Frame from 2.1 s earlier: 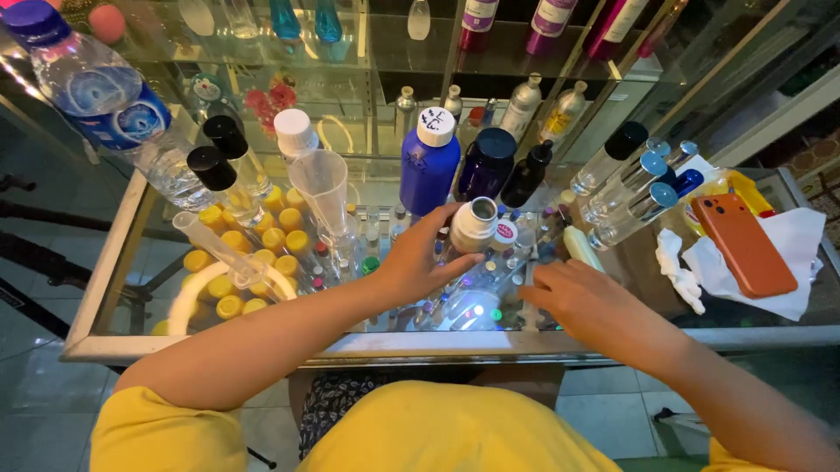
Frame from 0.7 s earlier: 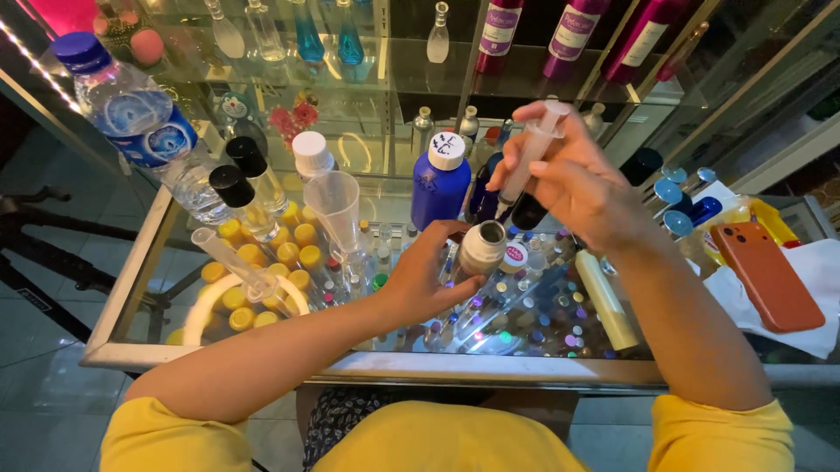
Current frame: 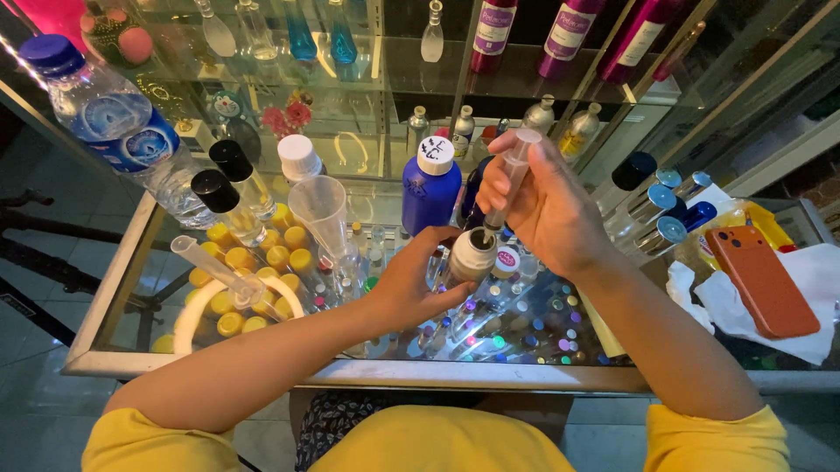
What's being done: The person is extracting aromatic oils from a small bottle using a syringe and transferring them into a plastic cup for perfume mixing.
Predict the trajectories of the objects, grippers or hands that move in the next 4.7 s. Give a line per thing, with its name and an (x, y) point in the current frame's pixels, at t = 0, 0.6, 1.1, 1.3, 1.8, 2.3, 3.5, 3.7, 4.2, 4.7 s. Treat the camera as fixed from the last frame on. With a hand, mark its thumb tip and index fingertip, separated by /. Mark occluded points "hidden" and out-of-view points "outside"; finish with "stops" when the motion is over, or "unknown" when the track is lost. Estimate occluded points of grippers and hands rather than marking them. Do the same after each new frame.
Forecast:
clear plastic syringe with needle: (508, 184) (504, 185) (506, 186) (508, 188) (511, 187) (516, 187) (533, 188) (535, 191) (539, 179) (615, 151)
narrow plastic graduated cylinder: (215, 269) (215, 269) (215, 269) (215, 269) (215, 269) (215, 269) (215, 269) (215, 269) (209, 274) (418, 251)
left hand: (472, 284)/(460, 235) (471, 284)/(460, 234) (471, 284)/(461, 235) (471, 284)/(461, 235) (470, 284)/(462, 235) (470, 284)/(461, 234) (332, 344)/(281, 347) (168, 307)/(101, 308) (218, 259)/(174, 246) (436, 253)/(441, 232)
right hand: (538, 149)/(489, 146) (531, 153)/(490, 145) (536, 152)/(489, 139) (538, 156)/(481, 158) (547, 153)/(500, 181) (558, 153)/(509, 186) (591, 147)/(526, 191) (590, 149)/(527, 193) (630, 117)/(549, 168) (767, 92)/(640, 137)

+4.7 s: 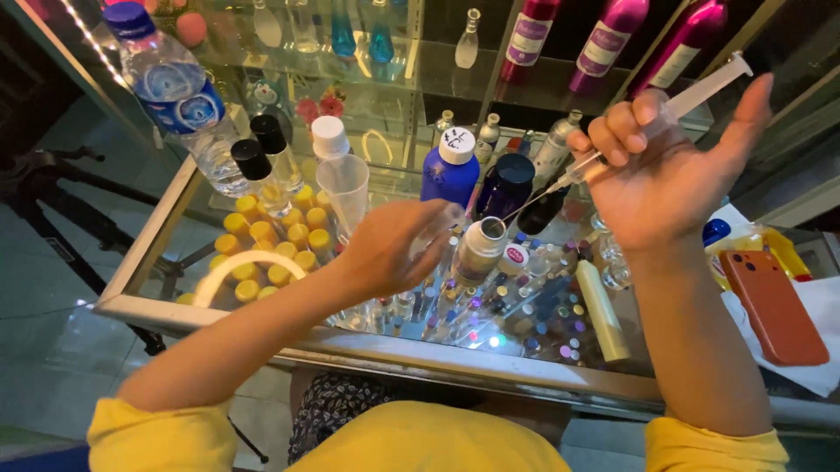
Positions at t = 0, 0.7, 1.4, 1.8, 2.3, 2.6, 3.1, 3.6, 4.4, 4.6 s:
clear plastic syringe with needle: (622, 142) (669, 144) (617, 144) stops
right hand: (764, 92)/(647, 131) (812, 107)/(715, 151) (734, 97)/(655, 152) (728, 98)/(656, 153) stops

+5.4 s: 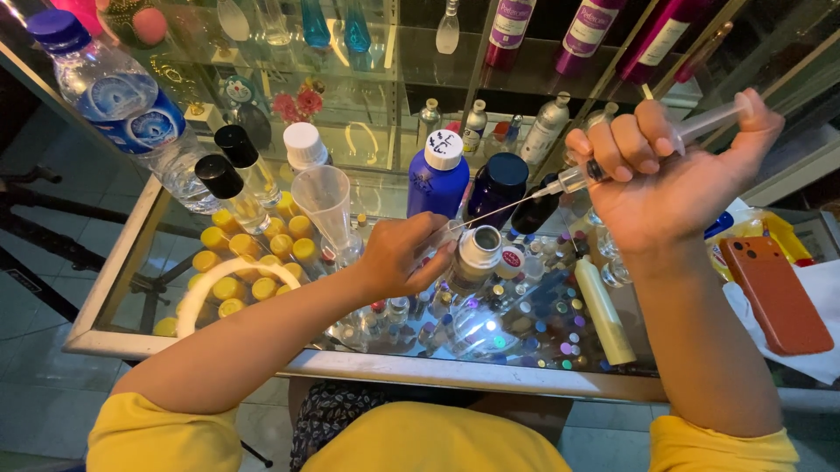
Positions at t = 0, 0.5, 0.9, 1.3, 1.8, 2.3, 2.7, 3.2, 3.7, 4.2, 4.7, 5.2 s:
right hand: (746, 101)/(667, 162) (744, 103)/(667, 160) (736, 103)/(667, 160) (736, 103)/(664, 159) (737, 104)/(662, 159) (733, 102)/(663, 157) (729, 102)/(664, 159) (724, 104)/(669, 158) (722, 104)/(667, 160) (715, 108)/(666, 159) stops

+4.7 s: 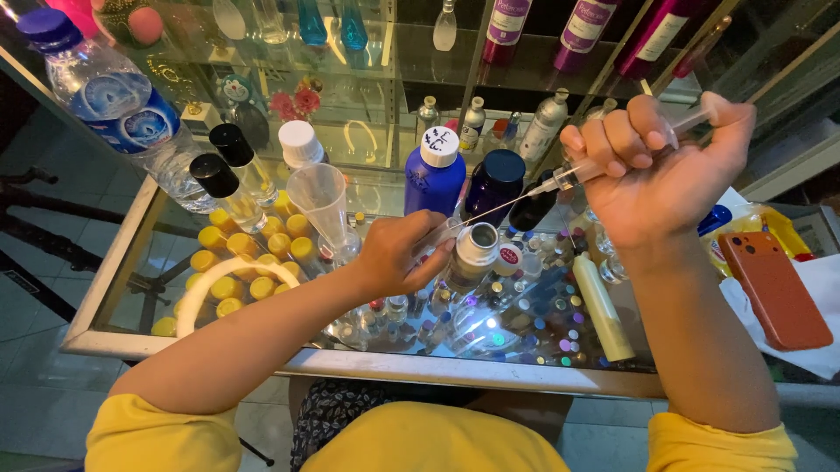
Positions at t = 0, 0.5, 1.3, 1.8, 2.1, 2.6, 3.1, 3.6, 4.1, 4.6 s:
clear plastic syringe with needle: (613, 155) (612, 154) (614, 154) (616, 152) (617, 151) (619, 149) (637, 143) (563, 257) (484, 317) (575, 253)
narrow plastic graduated cylinder: (430, 243) (430, 242) (430, 243) (431, 243) (431, 243) (431, 242) (431, 242) (419, 270) (403, 290) (545, 207)
left hand: (450, 246)/(443, 234) (452, 245)/(443, 235) (450, 244)/(443, 234) (450, 244)/(443, 235) (450, 245)/(443, 235) (450, 245)/(441, 236) (449, 248)/(442, 235) (428, 269)/(422, 267) (397, 329)/(419, 267) (364, 169)/(270, 135)
right hand: (712, 102)/(662, 154) (708, 103)/(662, 154) (706, 102)/(661, 151) (707, 102)/(664, 150) (704, 102)/(666, 148) (704, 101)/(667, 146) (730, 88)/(690, 136) (493, 273)/(486, 247) (441, 324)/(438, 281) (515, 246)/(554, 191)

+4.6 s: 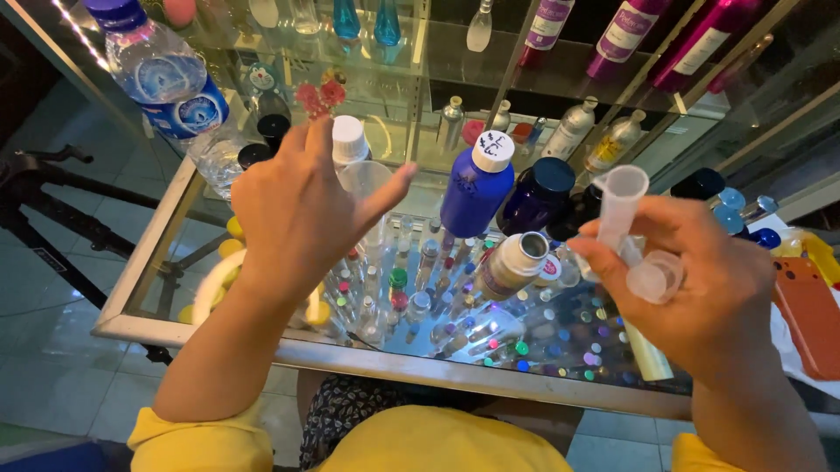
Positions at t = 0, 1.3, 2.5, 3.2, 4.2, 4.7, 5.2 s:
clear plastic syringe with needle: (643, 273) (583, 216) (584, 214) (584, 214) (576, 220) (576, 222) (566, 219)
narrow plastic graduated cylinder: (613, 223) (547, 193) (548, 194) (547, 194) (545, 191) (552, 183) (543, 183)
clear conical plastic measuring cup: (367, 199) (457, 229) stops
left hand: (421, 171)/(327, 130) (487, 253)/(470, 195) (488, 256)/(471, 199) (489, 259)/(472, 200) stops
right hand: (575, 260)/(624, 206) (559, 187)/(569, 189) (571, 180)/(571, 190) (564, 178)/(570, 188) (576, 183)/(559, 175) (568, 166)/(558, 157) (576, 167)/(551, 164)

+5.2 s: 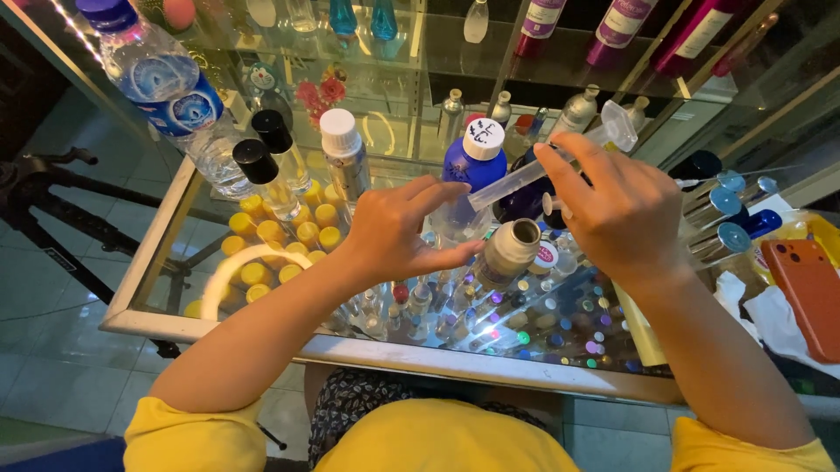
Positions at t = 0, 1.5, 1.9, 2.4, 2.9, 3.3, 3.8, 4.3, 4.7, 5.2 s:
clear plastic syringe with needle: (559, 206) (569, 212) (590, 210) (593, 238) (623, 343) (821, 241) (635, 171) (594, 184) (584, 187) (567, 188)
narrow plastic graduated cylinder: (535, 170) (539, 176) (543, 172) (534, 188) (441, 308) (473, 231) (477, 263) (479, 258) (481, 254) (480, 251)
clear conical plastic measuring cup: (454, 222) (451, 221) (430, 200) stops
left hand: (483, 251)/(465, 194) (481, 248)/(465, 193) (467, 217)/(440, 168) (452, 218)/(423, 155) (449, 325)/(448, 299) (496, 232)/(470, 236) (501, 261)/(477, 275) (499, 255)/(471, 271) (503, 250)/(473, 267) (499, 248)/(483, 263)
right hand: (568, 153)/(542, 151) (559, 160)/(552, 162) (567, 152)/(570, 154) (550, 182)/(569, 171) (527, 344)/(559, 276) outside (684, 143)/(679, 126) (641, 146)/(615, 146) (627, 151)/(604, 149) (609, 157)/(572, 154)

